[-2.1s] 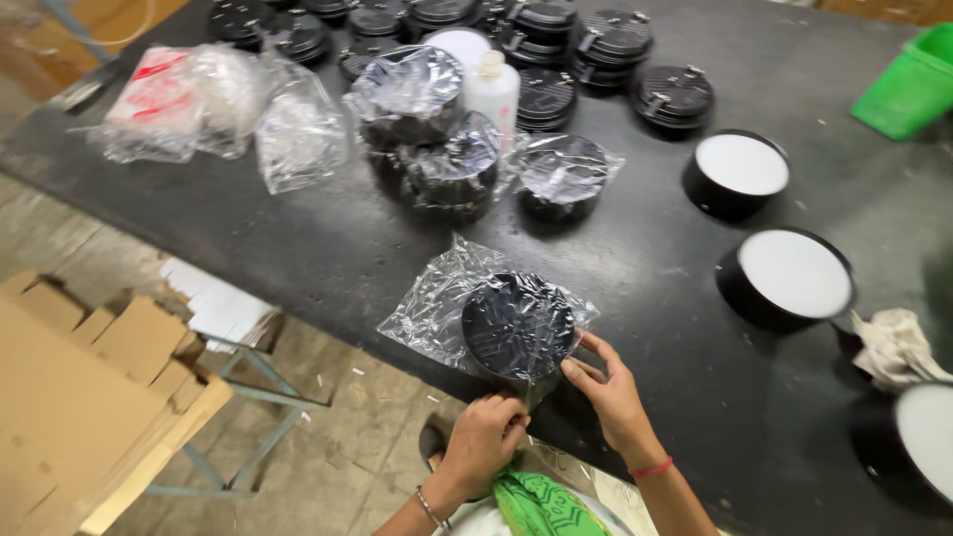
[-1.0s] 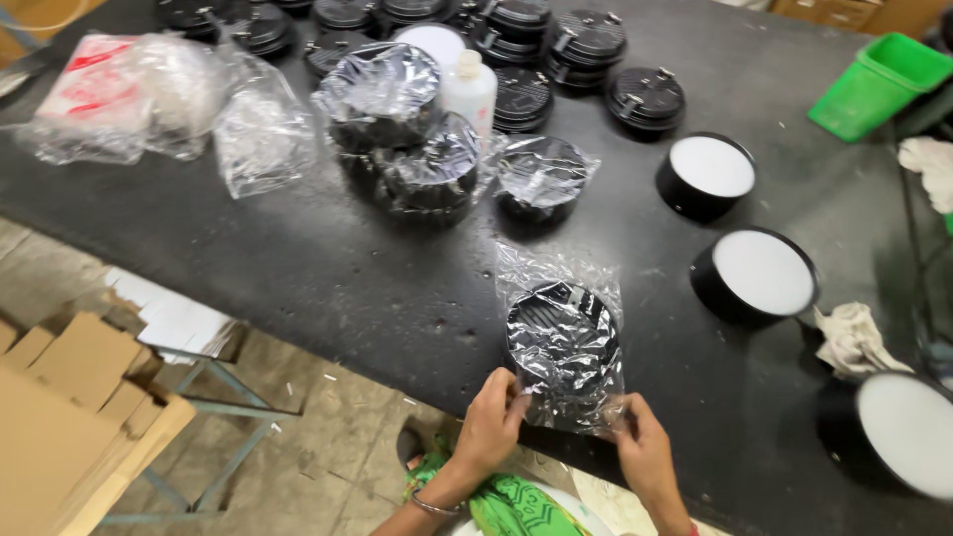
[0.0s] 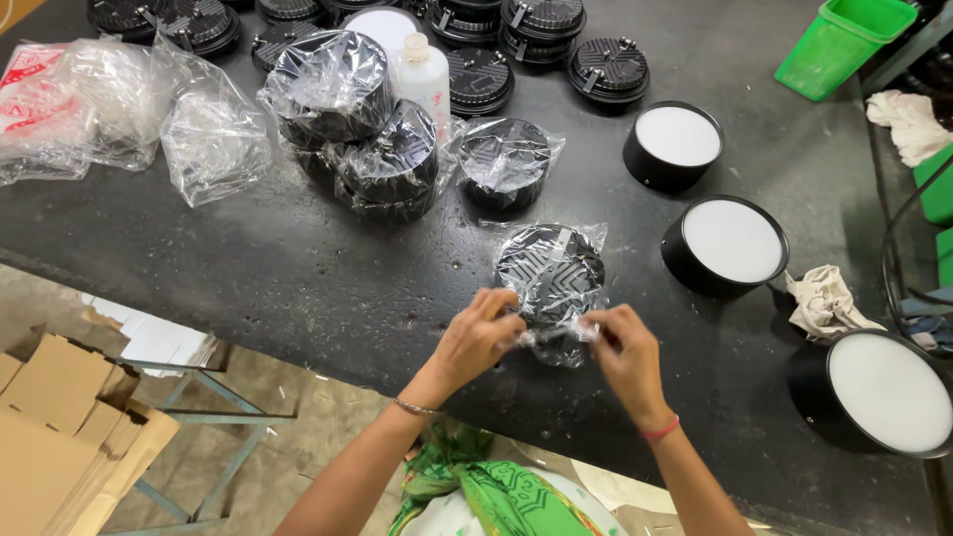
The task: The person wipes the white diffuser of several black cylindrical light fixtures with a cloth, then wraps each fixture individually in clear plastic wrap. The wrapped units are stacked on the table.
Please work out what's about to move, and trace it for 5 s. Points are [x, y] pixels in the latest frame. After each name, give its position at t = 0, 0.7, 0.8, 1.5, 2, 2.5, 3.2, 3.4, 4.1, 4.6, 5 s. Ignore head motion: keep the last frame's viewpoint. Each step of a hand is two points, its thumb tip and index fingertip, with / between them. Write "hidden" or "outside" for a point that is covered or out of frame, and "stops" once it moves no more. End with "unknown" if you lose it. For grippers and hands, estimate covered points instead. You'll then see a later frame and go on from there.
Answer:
black cylindrical light fixture in clear plastic bag: [549, 277] [552, 265] [558, 267] [504, 127] [505, 141] stops
clear plastic bag: hidden hidden hidden hidden [208, 122] [266, 236] [432, 280] [463, 269] [538, 312] [616, 377] [555, 357]
left hand: [516, 334]/[518, 324] [541, 299]/[533, 295] [547, 315]/[540, 283] [308, 307]/[282, 265] [218, 172]/[214, 158] [249, 150]/[252, 143] [377, 256]/[353, 191] [447, 257]/[404, 211] [612, 362]/[628, 334] [546, 326]/[521, 302] [477, 293]/[466, 298]
right hand: [590, 334]/[584, 317] [572, 324]/[563, 310] [579, 331]/[568, 317] [513, 173]/[512, 149] [241, 189]/[232, 176] [306, 278]/[309, 268] [478, 318]/[472, 310] [484, 346]/[487, 318] [584, 368]/[593, 322] [565, 343]/[601, 269] [543, 362]/[555, 304]

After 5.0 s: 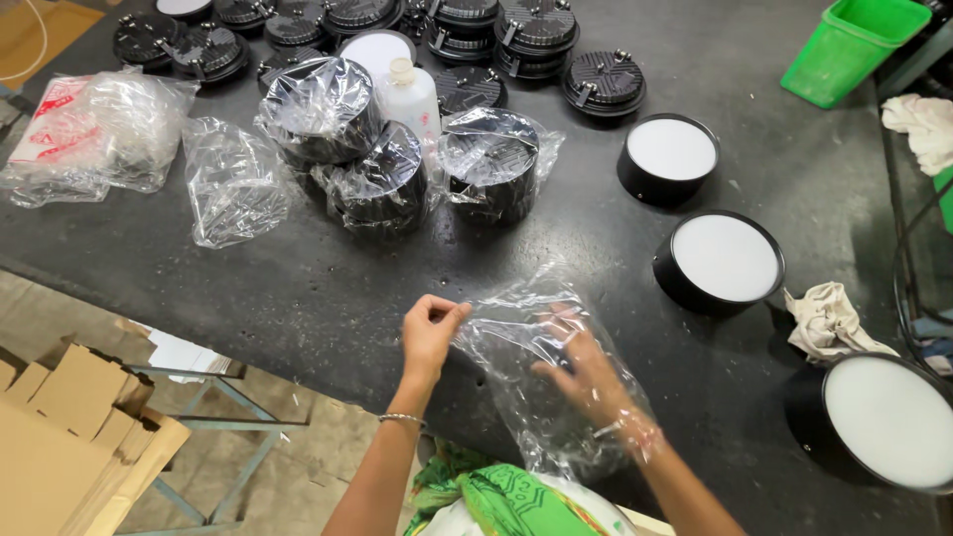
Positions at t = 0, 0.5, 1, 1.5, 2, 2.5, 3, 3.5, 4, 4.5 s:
black cylindrical light fixture with white diffuser: [719, 261] [719, 261] [719, 261] [710, 375] [692, 475] [671, 468] [643, 473] [615, 443] [603, 430] [576, 386]
clear plastic bag: [543, 372] [518, 336] [524, 349] [523, 338] [521, 332] [524, 331] [526, 326] [540, 328] [550, 326] [534, 351]
left hand: [467, 307]/[456, 312] [455, 278]/[448, 259] [531, 311]/[516, 270] [585, 433]/[592, 371] [573, 422]/[575, 373] [553, 420]/[564, 387] [551, 383]/[551, 379] [593, 387]/[588, 382] [606, 414]/[609, 410] [643, 420]/[647, 415]
right hand: [530, 378]/[542, 320] [554, 421]/[591, 326] [651, 375]/[660, 350] [647, 471]/[683, 410] outside/[698, 534] [746, 502]/[740, 472] [717, 504]/[683, 487] [680, 469]/[652, 466] [666, 451]/[651, 439] [654, 419]/[644, 411]

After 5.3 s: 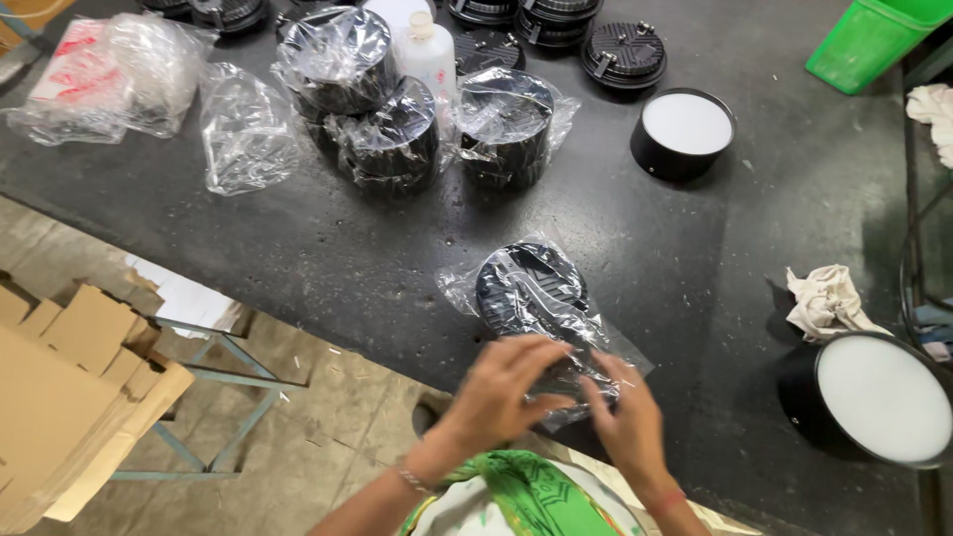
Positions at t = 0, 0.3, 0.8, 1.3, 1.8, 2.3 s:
black cylindrical light fixture with white diffuser: [532, 295] [530, 293] [530, 293] [528, 290] [540, 286] [482, 79]
clear plastic bag: [543, 320] [550, 322] [530, 296] [519, 291] [533, 286] [492, 72]
left hand: [565, 402]/[568, 349] [539, 394]/[567, 350] [539, 323]/[535, 312] [545, 351]/[539, 332] [531, 345]/[538, 341] [381, 225]/[354, 176]
right hand: [595, 388]/[600, 365] [623, 393]/[662, 325] [597, 330]/[596, 318] [570, 351]/[560, 307] [592, 338]/[579, 323] [501, 137]/[505, 134]

